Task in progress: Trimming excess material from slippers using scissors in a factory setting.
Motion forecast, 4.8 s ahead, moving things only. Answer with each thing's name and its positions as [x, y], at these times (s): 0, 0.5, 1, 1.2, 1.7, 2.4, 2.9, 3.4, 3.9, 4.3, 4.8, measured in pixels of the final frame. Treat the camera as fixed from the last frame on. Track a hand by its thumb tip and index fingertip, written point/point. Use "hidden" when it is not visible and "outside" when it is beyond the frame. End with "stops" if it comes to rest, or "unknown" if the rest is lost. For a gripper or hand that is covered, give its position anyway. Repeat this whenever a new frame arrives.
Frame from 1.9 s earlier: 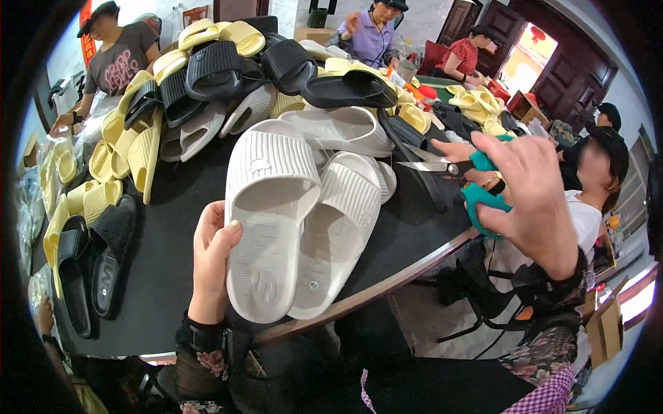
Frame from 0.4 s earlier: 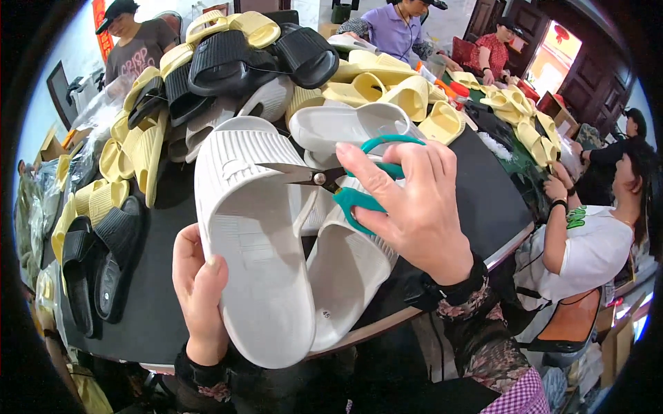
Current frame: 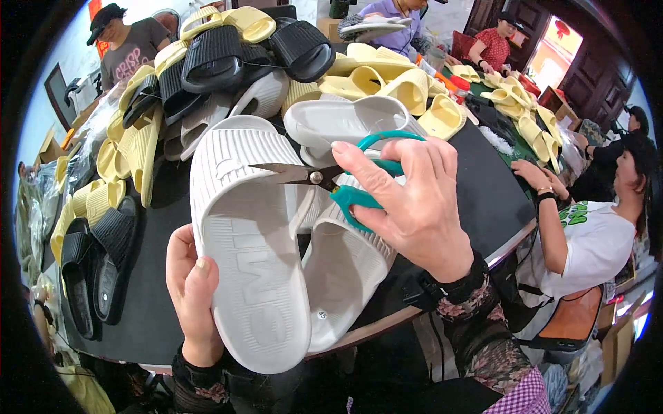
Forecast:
green-handled scissors: [340, 179] [342, 179] [339, 178] [341, 178] [342, 177] [334, 185] [332, 181] [356, 185] [384, 247] [394, 248] [498, 206]
pair of light grey slippers: [282, 243] [283, 246] [281, 245] [282, 246] [281, 245] [277, 247] [299, 242] [305, 232] [305, 236] [316, 242] [422, 207]
left hand: [204, 258]/[207, 227] [204, 252]/[207, 226] [202, 251]/[206, 226] [202, 251]/[207, 226] [204, 250]/[205, 224] [205, 257]/[205, 228] [207, 252]/[211, 228] [231, 240]/[243, 225] [240, 236]/[250, 222] [268, 246]/[271, 229] [369, 215]/[352, 175]
right hand: [370, 199]/[343, 150] [370, 200]/[343, 153] [367, 199]/[343, 154] [372, 199]/[345, 156] [372, 197]/[349, 153] [363, 202]/[337, 161] [358, 203]/[342, 155] [372, 209]/[368, 161] [389, 265]/[400, 221] [390, 268]/[410, 222] [493, 210]/[513, 180]

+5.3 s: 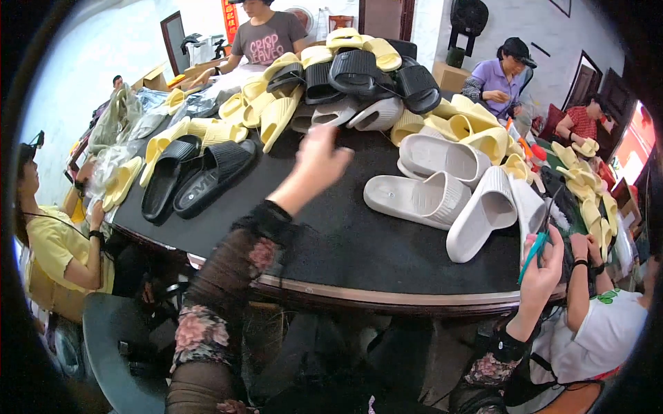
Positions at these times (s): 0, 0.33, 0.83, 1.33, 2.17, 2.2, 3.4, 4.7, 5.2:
green-handled scissors: [541, 238] [493, 241] [473, 247] [459, 246] [472, 253] [477, 255] [473, 200] [429, 192] [432, 193]
pair of black slippers: [194, 177] [198, 175] [199, 170] [204, 170] [243, 176] [253, 175] [381, 227] [395, 222] [392, 217]
left hand: [344, 150]/[335, 126] [196, 154]/[181, 147] [200, 157]/[192, 144] [200, 152]/[199, 149] [225, 162]/[228, 157] [234, 165]/[237, 162] [342, 212]/[358, 193] [398, 215]/[401, 199] [390, 213]/[391, 193]
right hand: [532, 244]/[546, 226] [486, 248]/[498, 220] [460, 258]/[474, 228] [448, 263]/[463, 231] [473, 273]/[483, 247] [474, 274]/[484, 248] [468, 219]/[479, 194] [424, 207]/[434, 181] [425, 206]/[436, 182]

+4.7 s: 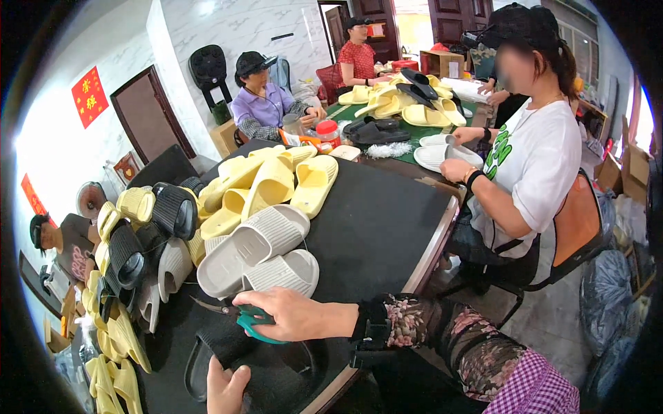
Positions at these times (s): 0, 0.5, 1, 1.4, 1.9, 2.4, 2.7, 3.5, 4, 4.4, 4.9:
green-handled scissors: [243, 314] [246, 313] [253, 310] [259, 312] [259, 319] [257, 323] [256, 325] [255, 319] [257, 327] [256, 325] [257, 335]
pair of black slippers: [249, 362] [244, 359] [199, 340] [209, 348] [212, 347] [220, 349] [219, 348] [205, 344] [202, 346] [211, 347] [201, 350]
left hand: [241, 359]/[234, 340] [235, 364]/[224, 342] [197, 361]/[177, 346] [202, 353]/[183, 342] [211, 358]/[187, 347] [209, 355]/[202, 353] [212, 358]/[203, 352] [207, 362]/[184, 346] [195, 357]/[177, 344] [210, 357]/[194, 341] [201, 356]/[183, 343]
right hand: [253, 329]/[238, 300] [253, 327]/[239, 300] [256, 326]/[241, 297] [262, 328]/[245, 299] [265, 336]/[245, 311] [263, 339]/[248, 316] [263, 342]/[248, 319] [259, 335]/[242, 309] [263, 348]/[246, 320] [260, 348]/[246, 317] [266, 355]/[252, 332]

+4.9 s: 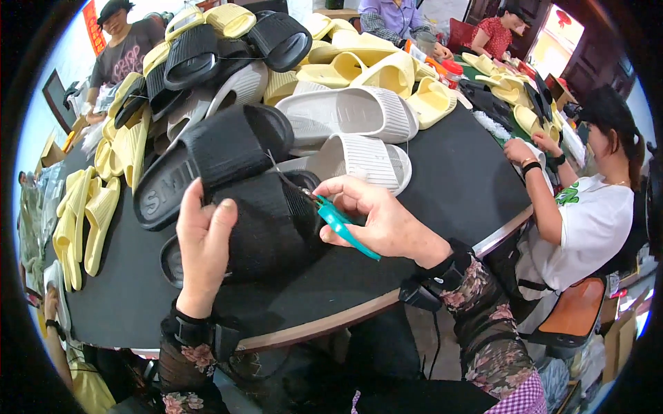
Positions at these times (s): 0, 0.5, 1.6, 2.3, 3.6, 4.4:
green-handled scissors: [324, 208] [321, 224] [322, 224] [322, 221] [325, 217] [331, 190]
pair of black slippers: [228, 194] [204, 179] [213, 178] [212, 177] [211, 179] [247, 189]
left hand: [225, 202]/[208, 177] [180, 193]/[176, 167] [209, 206]/[185, 178] [208, 210]/[178, 177] [220, 219]/[187, 181] [238, 235]/[213, 188]
right hand: [322, 237]/[318, 201] [319, 259]/[316, 207] [319, 251]/[324, 210] [319, 248]/[326, 207] [322, 240]/[326, 206] [321, 212]/[328, 179]

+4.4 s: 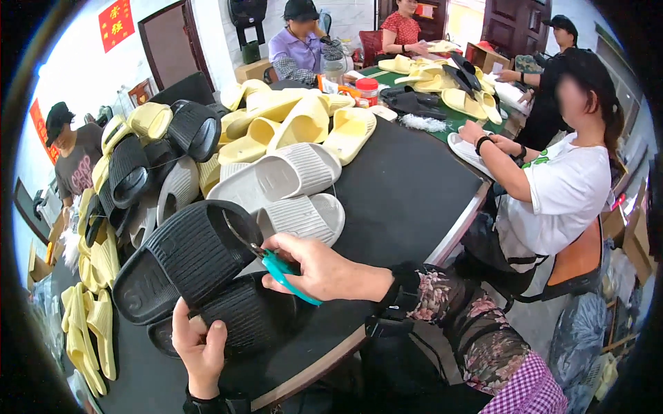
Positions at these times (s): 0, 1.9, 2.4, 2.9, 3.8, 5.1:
green-handled scissors: [270, 262] [278, 273] [276, 273] [278, 267] [273, 253] [276, 267]
left hand: [213, 321]/[181, 289] [215, 317]/[183, 287] [218, 316]/[182, 287] [222, 320]/[190, 287] [202, 307]/[178, 283] [211, 304]/[188, 281]
right hand: [268, 284]/[266, 253] [278, 291]/[275, 262] [278, 293]/[273, 264] [279, 291]/[270, 257] [269, 274]/[265, 242] [275, 283]/[265, 253]

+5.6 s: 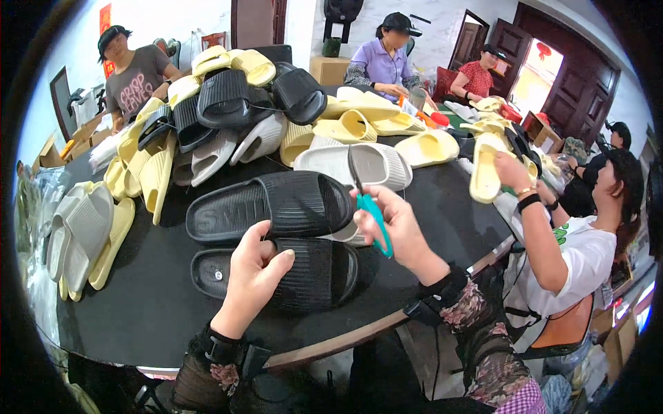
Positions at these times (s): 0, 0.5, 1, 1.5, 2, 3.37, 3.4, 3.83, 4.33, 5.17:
green-handled scissors: [366, 204] [350, 209] [349, 218] [350, 221] [351, 216] [354, 215] [354, 215] [356, 219] [345, 220] [362, 205]
pair of black slippers: [275, 238] [272, 229] [274, 226] [272, 227] [275, 229] [275, 233] [275, 233] [279, 233] [279, 235] [364, 202]
left hand: [288, 254]/[272, 227] [292, 265]/[271, 234] [296, 273]/[273, 234] [296, 276]/[275, 236] [292, 263]/[266, 228] [262, 240]/[259, 222] [262, 240]/[258, 222] [259, 239]/[253, 219] [256, 248]/[249, 223] [332, 210]/[345, 209]
right hand: [354, 216]/[354, 197] [337, 225]/[344, 190] [341, 235]/[347, 207] [342, 235]/[347, 210] [341, 231]/[347, 205] [346, 228]/[349, 205] [346, 228]/[349, 205] [343, 233]/[350, 207] [337, 232]/[344, 204] [360, 222]/[364, 190]

